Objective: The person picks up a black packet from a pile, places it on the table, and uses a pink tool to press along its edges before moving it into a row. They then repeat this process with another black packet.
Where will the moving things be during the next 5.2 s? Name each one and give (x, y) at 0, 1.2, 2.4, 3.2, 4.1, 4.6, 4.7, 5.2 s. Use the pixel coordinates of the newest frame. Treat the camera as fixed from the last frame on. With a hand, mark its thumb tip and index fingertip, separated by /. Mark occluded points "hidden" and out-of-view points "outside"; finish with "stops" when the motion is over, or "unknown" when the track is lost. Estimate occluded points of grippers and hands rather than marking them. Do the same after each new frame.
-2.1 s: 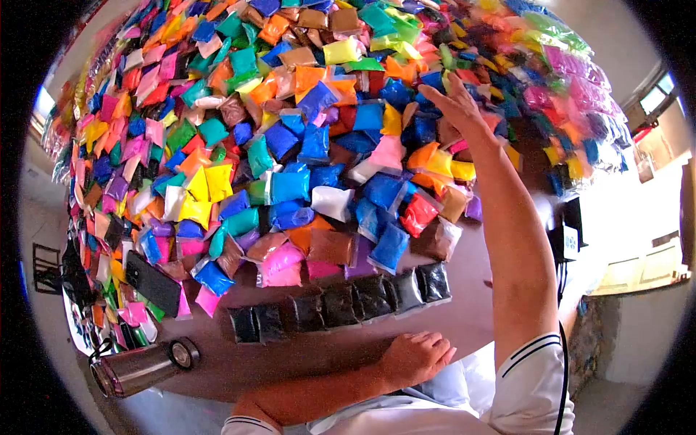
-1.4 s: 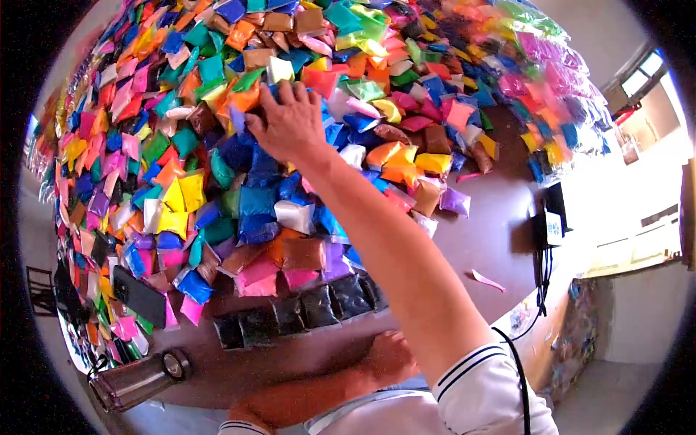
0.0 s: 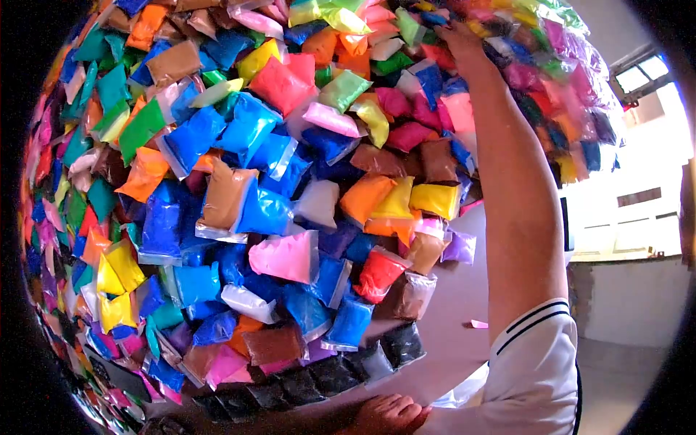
black clay packet: hidden (407, 184) (434, 324) (453, 390) (438, 400) (443, 400) (443, 400) (442, 393)
right hand: (442, 41)/(437, 27) outside (499, 287)/(518, 258) (452, 406)/(450, 379) (436, 408)/(432, 398) (444, 398)/(437, 397) (444, 397)/(439, 394) (442, 399)/(433, 393)

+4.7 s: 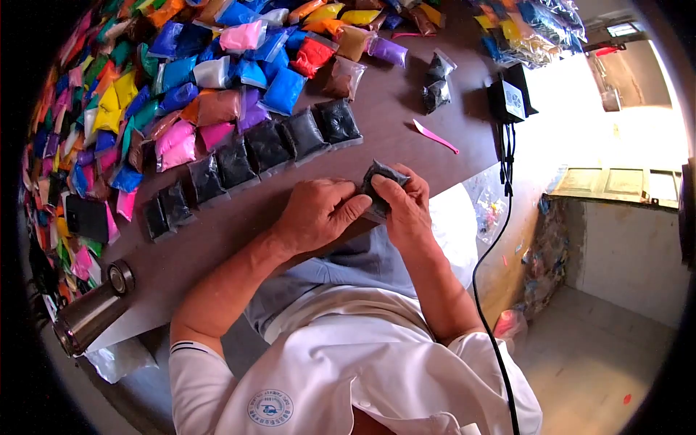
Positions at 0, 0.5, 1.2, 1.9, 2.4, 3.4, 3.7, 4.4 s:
left hand: (368, 201)/(346, 204) (366, 191)/(348, 199) (379, 221)/(356, 210) (372, 206)/(354, 203) (373, 207)/(355, 203) (369, 199)/(356, 193) (371, 210)/(359, 204) (372, 211)/(361, 200)
right hand: (380, 177)/(376, 181) (380, 186)/(372, 187) (378, 183)/(389, 187) (381, 179)/(377, 181) (380, 173)/(376, 173) (383, 178)/(372, 174) (379, 179)/(372, 180) (375, 185)/(376, 185)

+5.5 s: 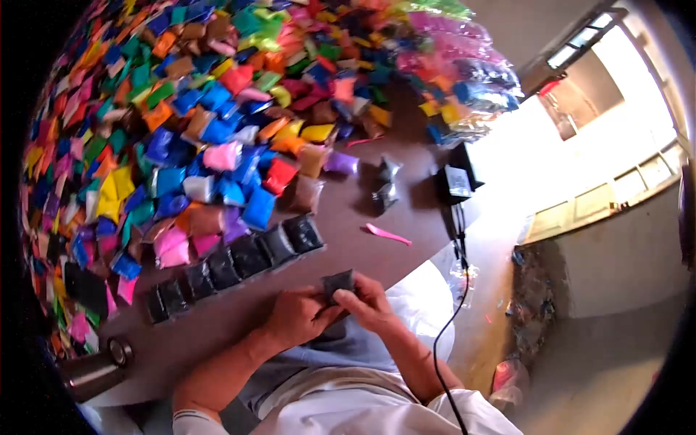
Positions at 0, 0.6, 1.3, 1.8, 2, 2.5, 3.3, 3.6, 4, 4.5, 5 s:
black clay packet: (338, 286) (336, 284) (336, 281) (337, 280) (337, 276) (339, 278) (321, 314) (319, 318) (323, 333) stops
pink plastic tool: (388, 235) (388, 235) (388, 235) (388, 235) (388, 235) (388, 235) (379, 232) (373, 238) (347, 299) (325, 324) (318, 332)
left hand: (342, 310)/(334, 299) (340, 306)/(332, 296) (339, 304)/(326, 308) (323, 287)/(321, 304) (334, 297)/(321, 304) (331, 288)/(321, 299) (314, 323)/(315, 336) (313, 326)/(315, 341) (315, 341)/(320, 357) stops
right hand: (339, 294)/(330, 283) (334, 296)/(331, 296) (345, 279)/(343, 289) (354, 269)/(343, 281) (350, 270)/(343, 274) (355, 281)/(351, 281) (387, 236)/(393, 226) (381, 244)/(387, 238) (355, 302)/(360, 298) (332, 325)/(341, 322) (327, 327)/(333, 323)

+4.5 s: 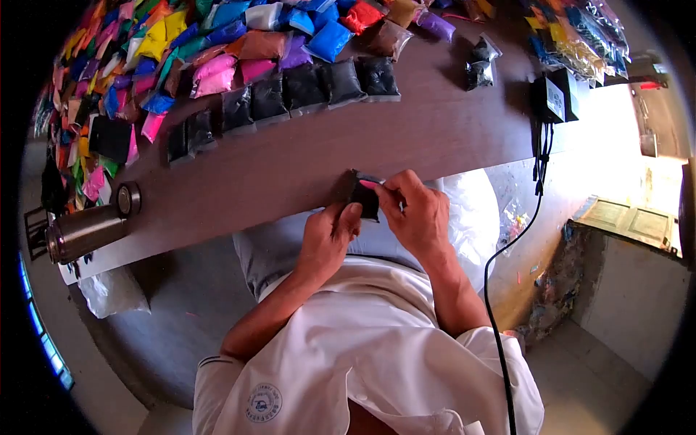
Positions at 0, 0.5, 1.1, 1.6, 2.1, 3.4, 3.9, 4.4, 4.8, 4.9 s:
black clay packet: (364, 197) (363, 197) (360, 200) (364, 201) (355, 202) (336, 198) (343, 194) stops
pink plastic tool: (373, 186) (362, 189) (359, 189) (356, 177) (363, 182) (345, 195) (351, 192) (371, 171) (391, 169) (368, 192)
left hand: (360, 205)/(355, 225) (357, 205)/(355, 229) (359, 208)/(354, 229) (359, 205)/(352, 226) (342, 205)/(350, 226) (337, 212)/(342, 234) (350, 217)/(346, 225) (333, 217)/(346, 237) (341, 209)/(352, 232) (342, 208)/(354, 232)
right hand: (381, 191)/(393, 192) (375, 188)/(384, 186) (371, 190)/(381, 190) (372, 171)/(380, 174) (370, 187)/(377, 185) (360, 200)/(364, 199) (335, 197)/(362, 183) (364, 185)/(362, 175) (377, 180)/(385, 178) (378, 193)/(385, 197)

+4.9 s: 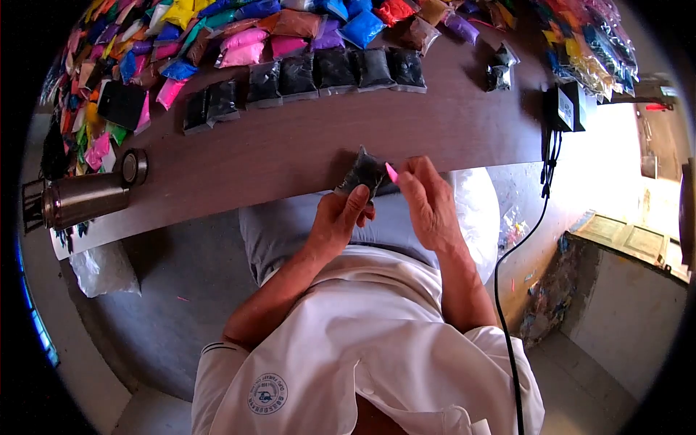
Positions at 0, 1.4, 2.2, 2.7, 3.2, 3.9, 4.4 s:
pink plastic tool: (393, 174) (392, 137) (367, 145) (362, 167) (376, 149) (353, 146) (378, 173)
left hand: (365, 189)/(371, 215) (367, 182)/(367, 217) (368, 181)/(361, 216) (359, 182)/(358, 215) (359, 186)/(355, 219) (362, 182)/(355, 220) (371, 182)/(374, 211)
right hand: (404, 175)/(408, 181) (405, 146)/(416, 150) (381, 145)/(394, 147) (376, 168)/(390, 167) (390, 152)/(404, 154) (369, 141)/(381, 143) (379, 181)/(379, 194)

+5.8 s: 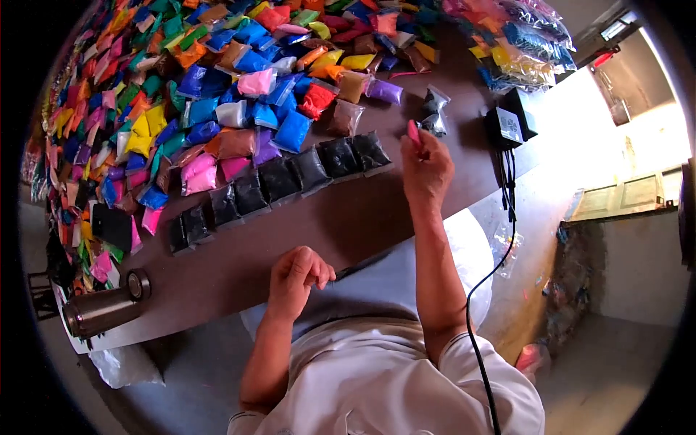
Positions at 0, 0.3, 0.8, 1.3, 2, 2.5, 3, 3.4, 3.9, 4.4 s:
black clay packet: (434, 124) (425, 127) (365, 232) (339, 249) (342, 242) (342, 242) (341, 241) (346, 242) (329, 233) (340, 247)
pink plastic tool: (414, 135) (431, 127) (381, 202) (353, 214) (355, 217) (366, 217) (360, 213) (362, 212) (361, 219) (356, 220)
left hand: (304, 250)/(313, 276) (306, 248)/(314, 274) (309, 249)/(319, 273) (318, 268)/(334, 271) (332, 271)/(336, 271) (332, 265)/(340, 268) (332, 265)/(340, 268) (335, 265)/(340, 273) (312, 252)/(326, 267) (297, 250)/(324, 268)
right hand: (402, 143)/(411, 134) (419, 136)/(438, 120) (389, 216)/(378, 227) (353, 224)/(344, 231) (338, 251)/(334, 240) (345, 245)/(341, 235) (341, 241)/(338, 234) (342, 236)/(340, 233) (354, 242)/(332, 219) (336, 253)/(336, 232)

